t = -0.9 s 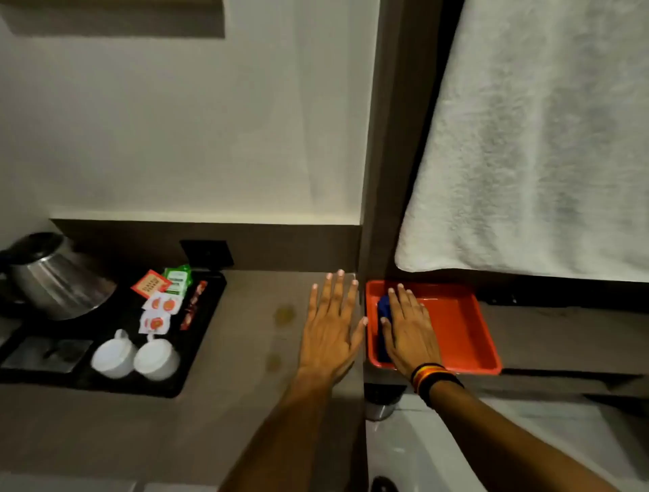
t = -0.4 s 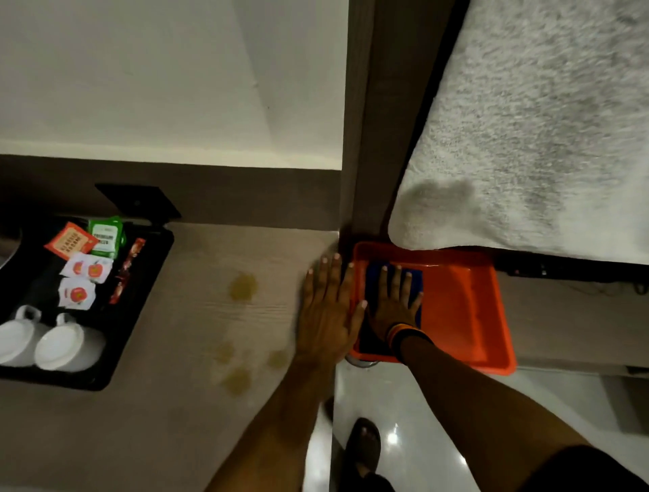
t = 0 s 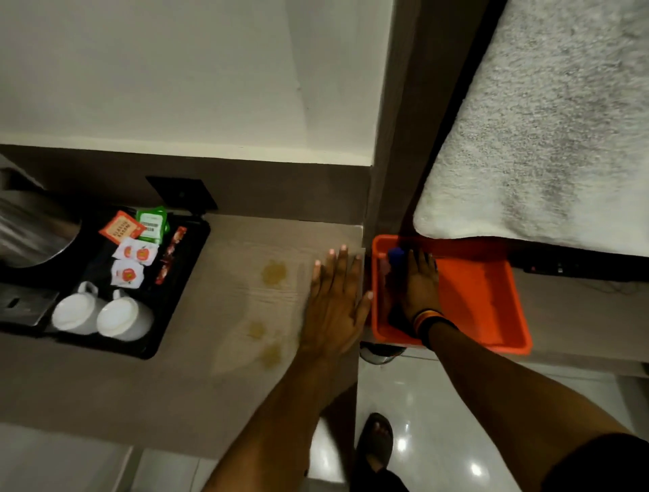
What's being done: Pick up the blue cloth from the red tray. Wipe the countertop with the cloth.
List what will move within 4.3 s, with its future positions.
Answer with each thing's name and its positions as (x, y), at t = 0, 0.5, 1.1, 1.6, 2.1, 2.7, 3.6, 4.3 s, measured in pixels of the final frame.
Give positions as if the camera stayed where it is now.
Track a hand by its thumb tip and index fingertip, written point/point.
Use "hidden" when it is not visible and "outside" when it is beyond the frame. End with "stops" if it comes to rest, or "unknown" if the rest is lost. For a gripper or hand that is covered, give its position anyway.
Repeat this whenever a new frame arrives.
blue cloth: (399, 284) (318, 374) (303, 331) (312, 399) (297, 389) (283, 334) (288, 274) (247, 325)
left hand: (370, 292)/(356, 254) (237, 379)/(219, 331) (194, 390)/(180, 354) (198, 392)/(179, 360) (184, 387)/(165, 361) (190, 362)/(180, 335) (199, 344)/(191, 313) (196, 344)/(188, 314)
right hand: (394, 291)/(413, 253) (331, 364)/(335, 317) (277, 330)/(285, 299) (281, 388)/(294, 347) (270, 380)/(272, 343) (256, 325)/(263, 295) (264, 261)/(275, 240) (220, 325)/(219, 297)

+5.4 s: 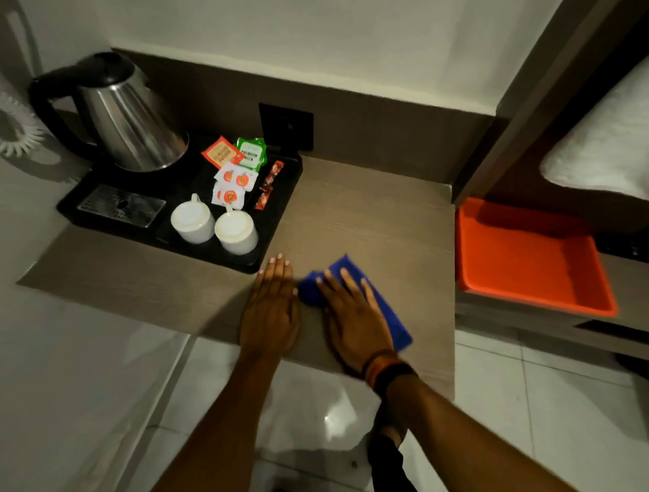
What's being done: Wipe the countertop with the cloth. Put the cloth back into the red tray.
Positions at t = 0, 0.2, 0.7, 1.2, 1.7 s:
blue cloth: (355, 304) (403, 309) (384, 336) (506, 246) (484, 247)
left hand: (293, 292)/(286, 262) (294, 291)/(285, 261) (304, 288)/(293, 256) (427, 250)/(425, 218) (460, 219)/(457, 191)
right hand: (330, 309)/(323, 277) (383, 301)/(377, 270) (370, 348)/(350, 312) (508, 240)/(508, 211) (477, 236)/(485, 219)

